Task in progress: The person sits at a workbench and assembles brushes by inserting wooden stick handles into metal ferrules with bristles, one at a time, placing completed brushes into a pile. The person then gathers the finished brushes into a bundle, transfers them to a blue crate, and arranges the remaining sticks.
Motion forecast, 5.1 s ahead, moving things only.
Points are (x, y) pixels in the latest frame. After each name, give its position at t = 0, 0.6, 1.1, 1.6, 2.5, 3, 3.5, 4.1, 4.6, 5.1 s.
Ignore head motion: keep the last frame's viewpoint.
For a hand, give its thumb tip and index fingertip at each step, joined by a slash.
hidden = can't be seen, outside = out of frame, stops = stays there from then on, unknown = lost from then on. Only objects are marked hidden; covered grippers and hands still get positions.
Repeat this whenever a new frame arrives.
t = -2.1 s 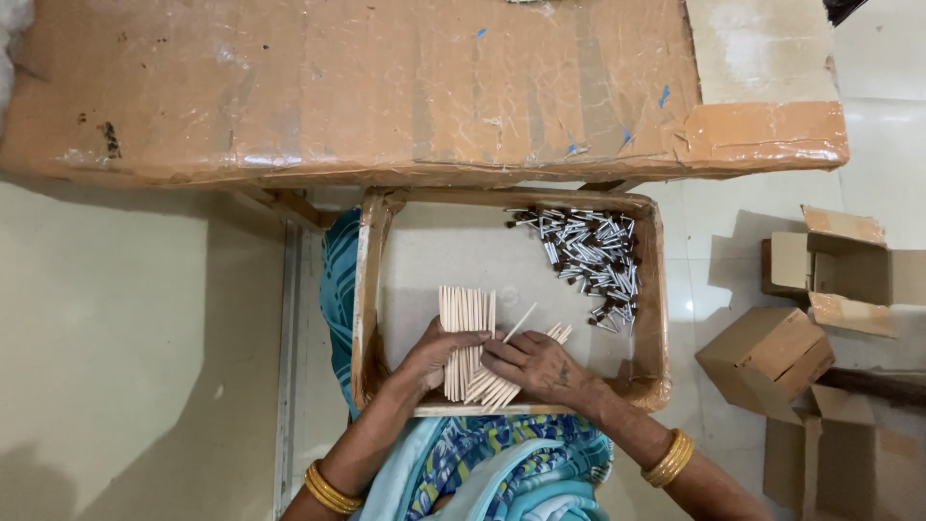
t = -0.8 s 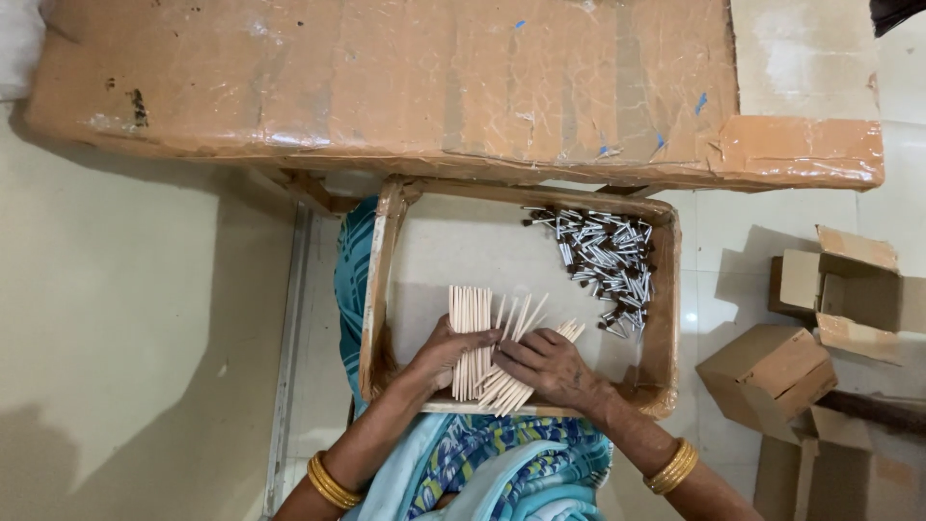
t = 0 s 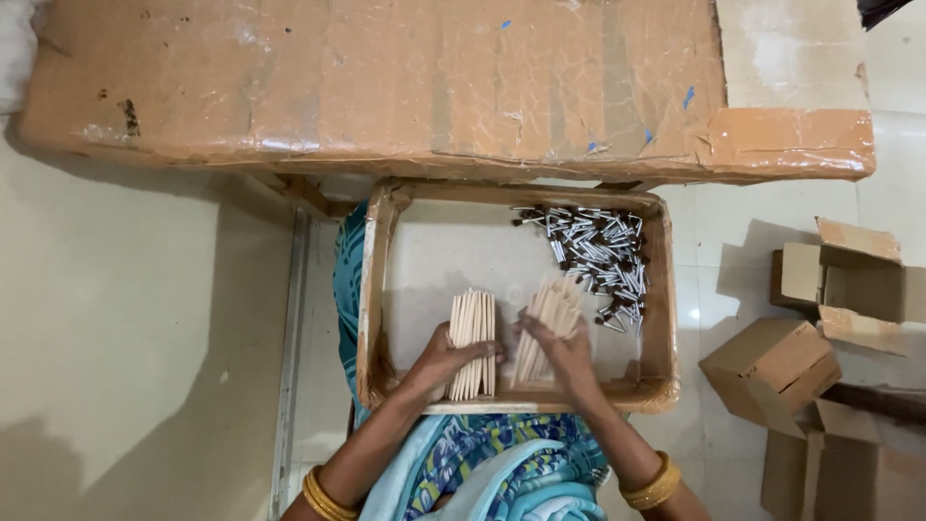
thick bundle of wooden sticks: (547, 327) (527, 384) (561, 324) (517, 388) (564, 322) (554, 344) (512, 376) (558, 321) (519, 385) (517, 391)
right hand: (528, 323)/(529, 315) (507, 382)/(503, 363) (538, 330)/(544, 318) (515, 391)/(500, 374) (541, 322)/(545, 310) (526, 360)/(535, 334) (497, 381)/(494, 354) (528, 333)/(532, 324) (502, 395)/(496, 366) (504, 385)/(497, 367)

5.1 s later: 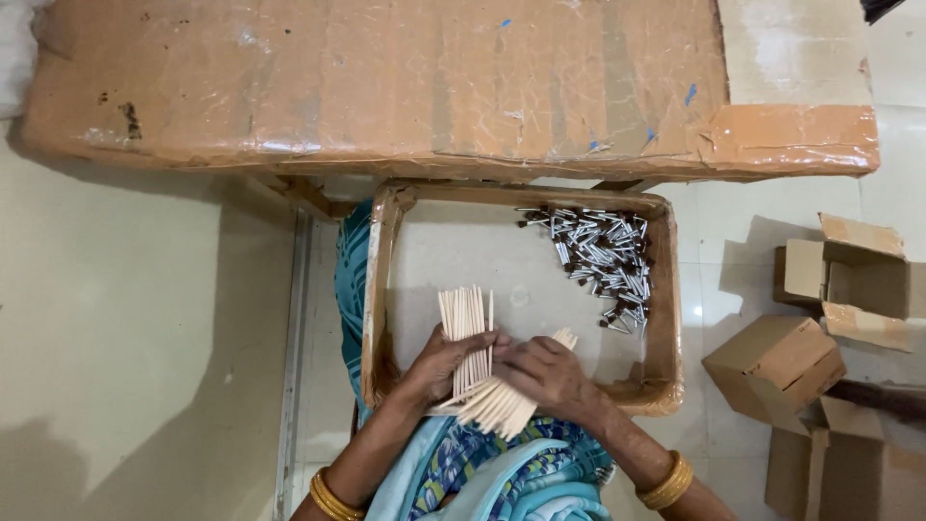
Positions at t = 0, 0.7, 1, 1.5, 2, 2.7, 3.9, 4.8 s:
thick bundle of wooden sticks: (518, 386) (531, 322) (565, 334) (539, 331) (539, 332) (579, 333) (529, 371) (567, 276)
left hand: (491, 334)/(493, 328) (495, 344)/(497, 327) (486, 344)/(499, 327) (490, 354)/(496, 329) (493, 357)/(504, 321) (490, 350)/(501, 313) (488, 354)/(507, 317) (493, 341)/(509, 311)
right hand: (505, 381)/(499, 363) (508, 330)/(511, 315) (541, 350)/(543, 334) (512, 339)/(513, 321) (513, 344)/(513, 329) (548, 355)/(550, 349) (508, 366)/(518, 337) (534, 283)/(539, 264)

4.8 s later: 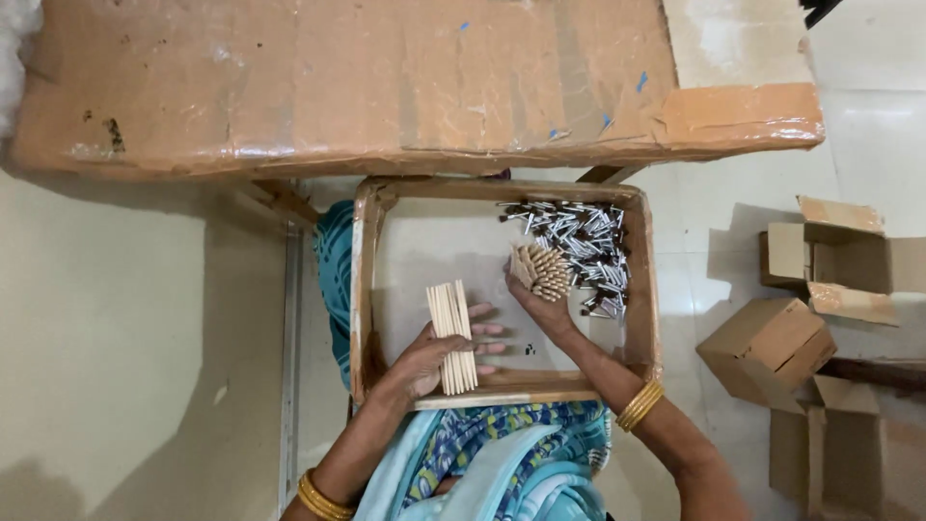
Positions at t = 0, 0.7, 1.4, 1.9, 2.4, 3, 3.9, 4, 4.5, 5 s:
flat bunch of wooden sticks: (453, 337) (461, 344) (444, 348) (441, 350) (436, 349) (452, 357) (453, 354) (455, 352) stops
thick bundle of wooden sticks: (541, 274) (511, 314) (541, 331) (543, 331) (477, 384) (495, 329) (524, 337) (528, 336) (544, 329) (485, 379)
left hand: (470, 339)/(486, 310) (481, 354)/(487, 317) (458, 350)/(472, 307) (447, 347)/(471, 316) (454, 360)/(467, 322) (470, 362)/(478, 332) (464, 355)/(486, 330) (464, 355)/(486, 339) (462, 353)/(486, 332) (469, 357)/(481, 339)
right hand: (509, 283)/(513, 264) (490, 337)/(493, 322) (519, 354)/(518, 339) (513, 354)/(519, 343) (485, 379)/(466, 355) (474, 347)/(473, 336) (502, 362)/(498, 338) (508, 358)/(506, 341) (517, 355)/(518, 340) (485, 390)/(469, 352)

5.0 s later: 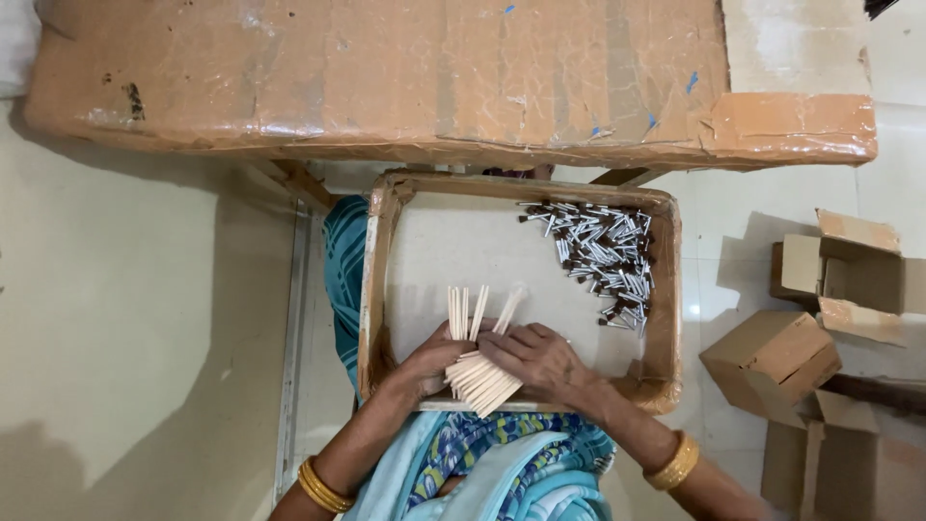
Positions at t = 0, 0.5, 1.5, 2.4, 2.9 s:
thick bundle of wooden sticks: (501, 370) (558, 311) (555, 331) (536, 322) (530, 316)
left hand: (483, 346)/(496, 329) (485, 338)/(504, 300) (481, 344)/(506, 313) (480, 345)/(502, 302) (483, 341)/(497, 305)
right hand: (499, 381)/(487, 342) (533, 332)/(550, 306) (525, 354)/(531, 327) (508, 338)/(515, 315) (504, 343)/(504, 312)

